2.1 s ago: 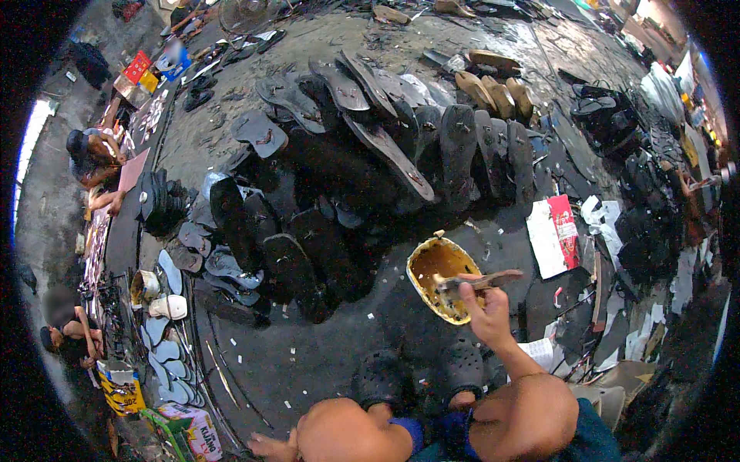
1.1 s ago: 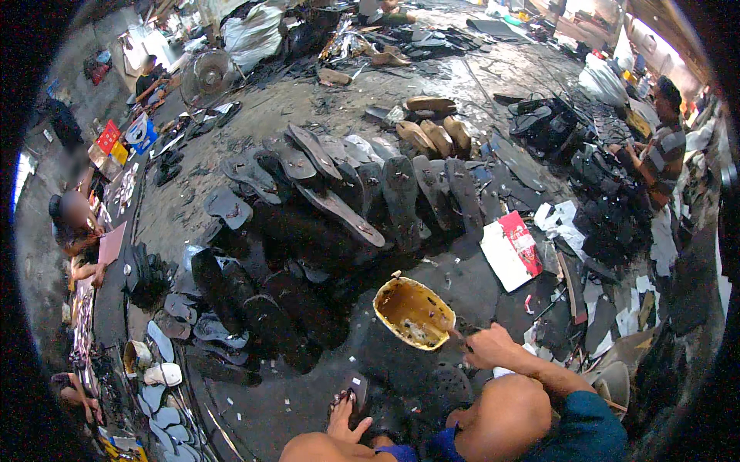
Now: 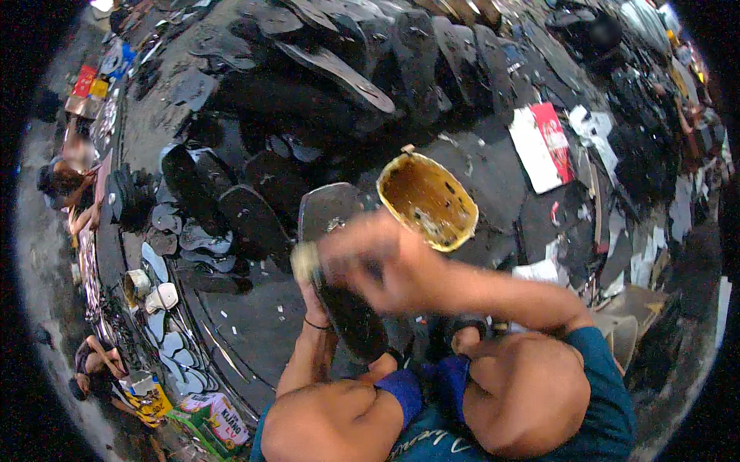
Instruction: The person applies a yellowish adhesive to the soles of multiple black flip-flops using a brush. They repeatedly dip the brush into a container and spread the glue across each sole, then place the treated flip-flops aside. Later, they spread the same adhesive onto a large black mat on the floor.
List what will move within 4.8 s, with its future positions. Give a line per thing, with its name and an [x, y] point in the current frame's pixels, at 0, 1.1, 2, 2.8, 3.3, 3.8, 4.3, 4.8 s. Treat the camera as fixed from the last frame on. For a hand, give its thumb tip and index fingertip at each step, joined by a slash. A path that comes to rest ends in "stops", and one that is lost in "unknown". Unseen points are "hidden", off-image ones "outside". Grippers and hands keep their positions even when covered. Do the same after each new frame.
wooden-handled glue brush: [338, 263] [434, 206] [338, 232] [413, 262] [433, 218] [481, 154] [512, 241] [419, 216]
black flip-flop: [341, 271] [282, 260] [346, 215] [220, 25] hidden hidden hidden hidden
black flip-flop: hidden hidden hidden hidden hidden [263, 404] [344, 310] [340, 301]
left hand: [304, 246]/[325, 220] [264, 277]/[286, 267] [298, 218]/[326, 207] [201, 47]/[217, 36] [305, 386]/[285, 385] [292, 415]/[296, 415] [361, 335]/[346, 324] [356, 319]/[349, 296]
right hand: [343, 267]/[331, 254] [411, 242]/[404, 218] [341, 255]/[309, 233] [399, 279]/[394, 263] [418, 228]/[413, 217] [455, 186]/[459, 168] [505, 236]/[515, 226] [407, 239]/[402, 218]

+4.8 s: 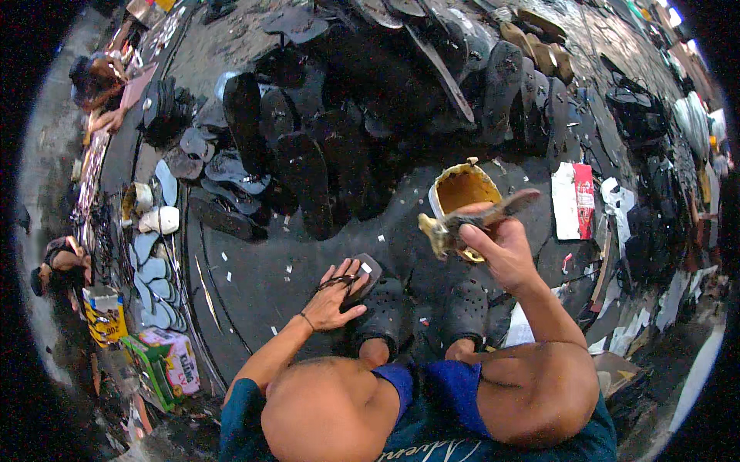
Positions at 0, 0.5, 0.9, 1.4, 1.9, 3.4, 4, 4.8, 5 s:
wooden-handled glue brush: [476, 217] [431, 176] [414, 201] [473, 202] [496, 257] [431, 253] [455, 244] [494, 209] [491, 190]
black flip-flop: [353, 281] [383, 259] [378, 253] [325, 272] [311, 247] [358, 165] [286, 222] [264, 221] [264, 221]
black flip-flop: hidden hidden hidden hidden hidden hidden hidden [207, 410] [238, 418]
left hand: [363, 302]/[362, 278] [357, 217]/[382, 202] [352, 218]/[371, 204] [297, 232]/[324, 216] [299, 241]/[319, 238] [340, 175]/[370, 163] [267, 243]/[272, 230] [242, 396]/[224, 400] [264, 422]/[249, 437]
right hand: [461, 233]/[459, 215] [420, 187]/[424, 166] [410, 218]/[407, 198] [450, 213]/[455, 196] [488, 279]/[498, 267] [418, 294]/[402, 281] [434, 260]/[431, 249] [466, 223]/[467, 216] [469, 215]/[472, 208]

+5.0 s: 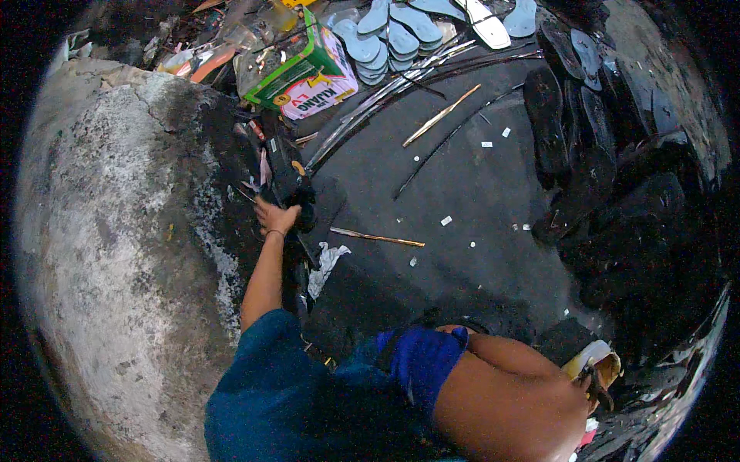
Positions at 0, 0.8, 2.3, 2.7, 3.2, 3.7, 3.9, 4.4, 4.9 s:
wooden-handled glue brush: [598, 387] hidden [589, 384] [593, 407] [612, 398] [617, 378] [557, 400] [575, 406] [591, 387]
black flip-flop: [282, 176] [477, 257] [597, 339] [558, 325] [629, 315] [640, 304] [643, 328] [643, 353] [635, 210]
left hand: [293, 207]/[262, 194] [454, 285]/[454, 263] [621, 283]/[623, 293] [540, 297]/[536, 310] [624, 281]/[623, 304] [636, 269]/[634, 293] [638, 299]/[638, 317] [631, 324]/[637, 326] [612, 189]/[623, 191]
right hand: [580, 374]/[583, 372] [564, 408]/[571, 404] [614, 380]/[623, 374] [589, 391]/[595, 391] [603, 399]/[616, 392] [598, 393]/[622, 386] [574, 409]/[604, 401] [590, 400]/[614, 391] [578, 376]/[593, 372]

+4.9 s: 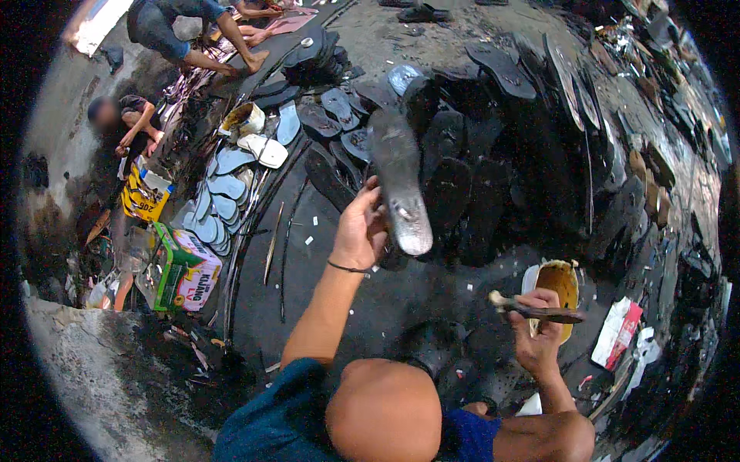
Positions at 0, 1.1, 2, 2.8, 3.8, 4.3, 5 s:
wooden-handled glue brush: [534, 310] [607, 371] [591, 320] stops
flat glue-crusted scraper: hidden [623, 372] [617, 387] [591, 418] [605, 366] [597, 354] [604, 360]
red and white cardboard piece: [616, 333] [616, 333] [619, 338] [590, 357] stops
left hand: [375, 189]/[386, 179] [475, 167]/[484, 158] [602, 351]/[613, 345] [596, 344]/[598, 343] [596, 292]/[598, 289] [562, 317]/[562, 307] [572, 385]/[575, 371]
right hand: [508, 317]/[515, 302] [606, 354]/[595, 354] [620, 389]/[623, 385] [584, 424]/[596, 422] [611, 379]/[614, 366] [604, 363]/[607, 348] [611, 370]/[612, 356]

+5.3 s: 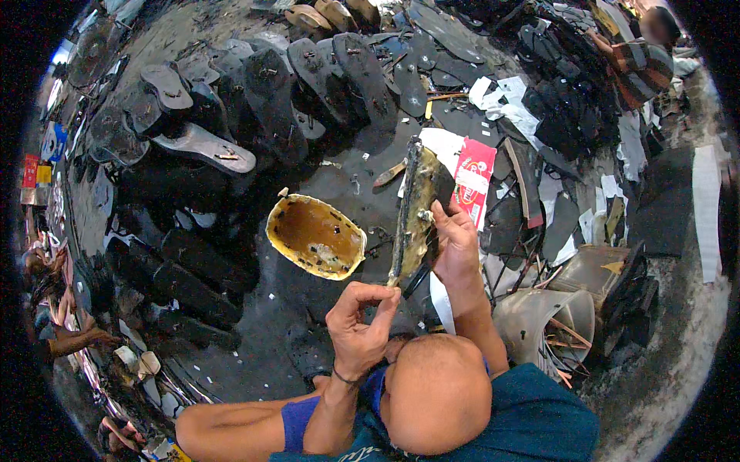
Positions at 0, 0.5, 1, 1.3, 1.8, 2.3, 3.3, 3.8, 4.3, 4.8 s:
yellow-stained glue container: [316, 237] [316, 237] [311, 237] [331, 262] hidden hidden hidden hidden hidden hidden
flat glue-crusted scraper: [419, 210] [467, 170] [434, 200] [485, 207] [650, 223] [692, 241] outside outside hidden outside
left hand: [396, 295]/[387, 290] [424, 297]/[427, 290] [311, 255]/[304, 247] [323, 306]/[308, 285] [73, 390]/[92, 363] unknown
right hand: [438, 202]/[427, 191] [482, 169]/[472, 163] [459, 203]/[450, 198] [503, 211]/[491, 205] [625, 219]/[606, 216] [684, 237]/[663, 246] outside outside unknown

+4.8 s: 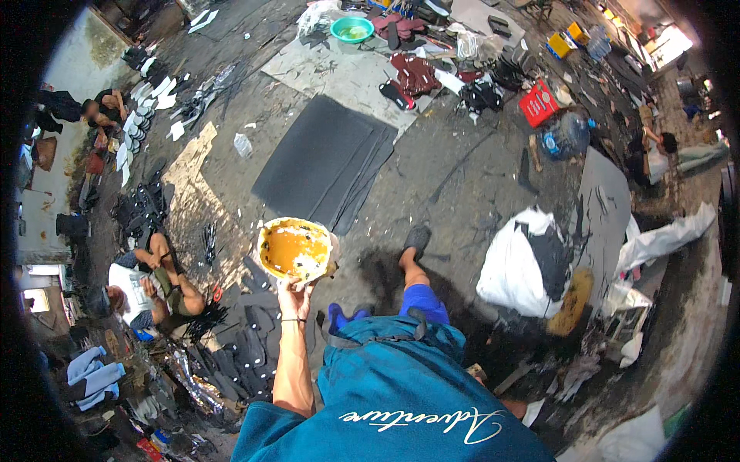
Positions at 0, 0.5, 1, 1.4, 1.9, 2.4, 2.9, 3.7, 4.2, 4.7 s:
yellow-stained glue container: [296, 251] [381, 127] [419, 127] [416, 117] stops
flat glue-crusted scraper: [476, 374] [503, 136] [460, 128] [454, 121] stops
large black mat: [324, 162] [324, 162] [324, 162] [324, 162] [324, 162] [317, 160] [278, 128] [295, 153] [328, 173] [316, 172]
left hand: [295, 279]/[293, 269] [371, 165]/[366, 159] [419, 151]/[410, 148] [416, 137]/[411, 138] [407, 153]/[406, 158] [328, 168]/[330, 172] [246, 98]/[245, 103] [362, 212]/[366, 217] [307, 246]/[298, 257] [292, 249]/[291, 264]
right hand: [470, 362]/[466, 365] [507, 134]/[508, 137] [467, 128]/[467, 120] [396, 127]/[393, 126] [375, 137]/[383, 141] [342, 107]/[343, 111] [292, 61]/[293, 65] [353, 106]/[356, 112] [386, 146]/[390, 135] [380, 150]/[386, 136]

